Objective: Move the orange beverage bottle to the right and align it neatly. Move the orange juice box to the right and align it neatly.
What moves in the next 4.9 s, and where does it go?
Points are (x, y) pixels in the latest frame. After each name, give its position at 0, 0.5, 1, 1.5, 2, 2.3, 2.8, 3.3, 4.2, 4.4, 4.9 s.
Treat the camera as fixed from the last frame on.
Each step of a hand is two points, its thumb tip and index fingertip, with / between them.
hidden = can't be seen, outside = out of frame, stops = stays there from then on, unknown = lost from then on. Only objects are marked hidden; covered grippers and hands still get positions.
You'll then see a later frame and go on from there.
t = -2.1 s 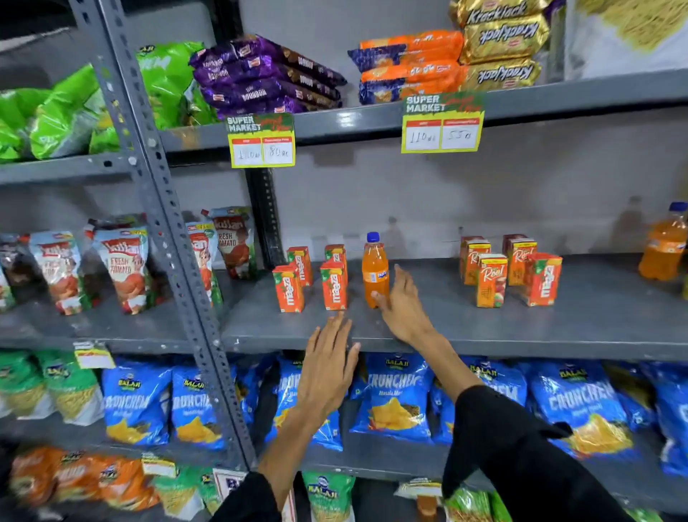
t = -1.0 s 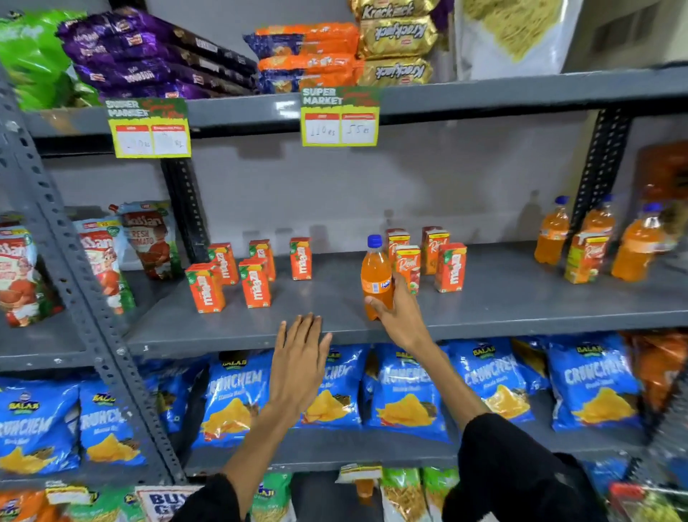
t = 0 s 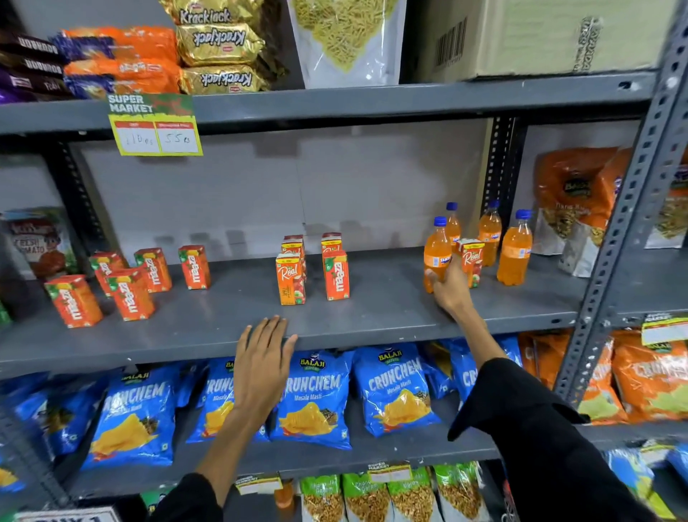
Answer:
red-orange Maaza juice box: (335, 276) (335, 276) (335, 276) (339, 274) (271, 291) (190, 292) (178, 287) stops
left hand: (289, 339)/(279, 328) (290, 340)/(280, 327) (277, 340)/(263, 326) (275, 338)/(261, 325) (214, 348)/(203, 333) (154, 354)/(152, 336) (148, 351)/(151, 335) (158, 352)/(158, 334) (364, 329)/(346, 312) stops
right hand: (429, 273)/(442, 258) (437, 287)/(457, 264) (333, 291)/(361, 269) (325, 291)/(348, 279) (248, 307)/(273, 296) (169, 309)/(197, 301) (155, 306)/(193, 289) (163, 297)/(205, 282) (459, 273)/(485, 259) stops

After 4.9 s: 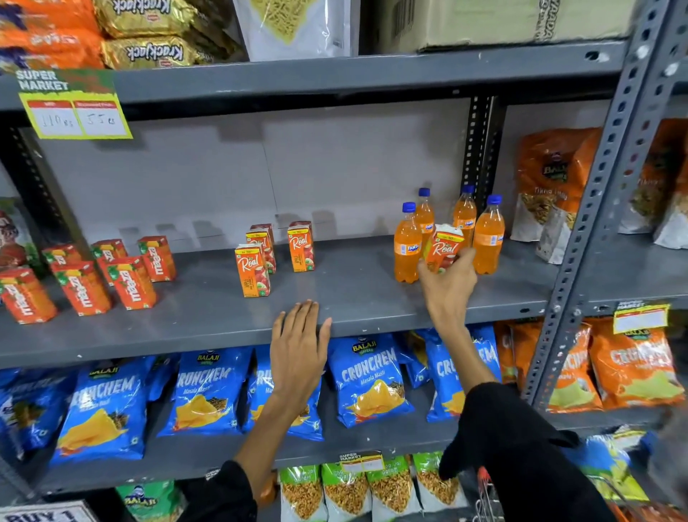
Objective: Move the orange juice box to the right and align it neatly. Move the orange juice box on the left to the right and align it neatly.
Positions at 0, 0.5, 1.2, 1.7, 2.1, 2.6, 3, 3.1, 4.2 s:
orange Real juice box: (443, 250) (333, 263) (302, 265) stops
left hand: (323, 321)/(311, 309) (300, 325)/(288, 314) (294, 326)/(283, 311) (159, 323)/(157, 313) (63, 308)/(37, 296) (83, 303)/(66, 304) (97, 300)/(62, 301) (96, 301)/(63, 301) (145, 318)/(123, 313)
right hand: (421, 261)/(450, 252) (315, 282)/(341, 268) (285, 284)/(322, 268) (196, 291)/(216, 279) (103, 303)/(146, 283) (113, 302)/(155, 286) (104, 302)/(144, 287) (106, 302)/(144, 287) (197, 306)/(211, 299)

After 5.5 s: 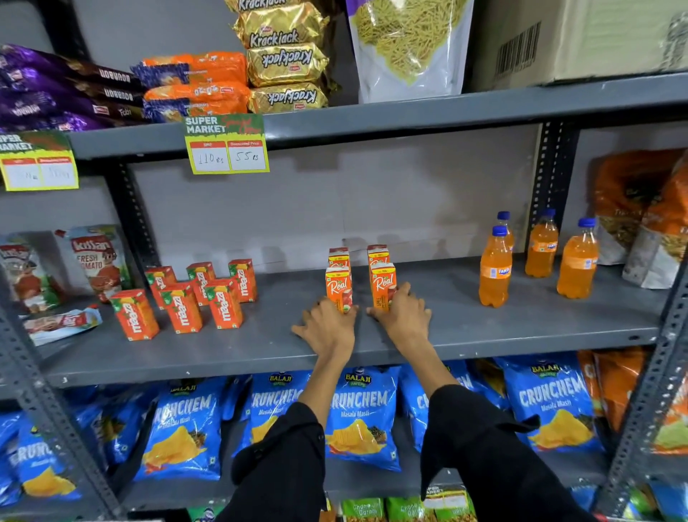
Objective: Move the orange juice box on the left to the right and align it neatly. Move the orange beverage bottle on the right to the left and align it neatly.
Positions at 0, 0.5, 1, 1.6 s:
orange soda bottle with blue cap: (495, 268) (495, 268) (493, 266) (521, 263)
left hand: (356, 306)/(332, 311) (428, 308)/(414, 300) (515, 297)/(464, 272) (544, 291)/(514, 275)
right hand: (366, 309)/(400, 294) (487, 295)/(493, 291) (563, 287)/(611, 269) (566, 282)/(587, 273)

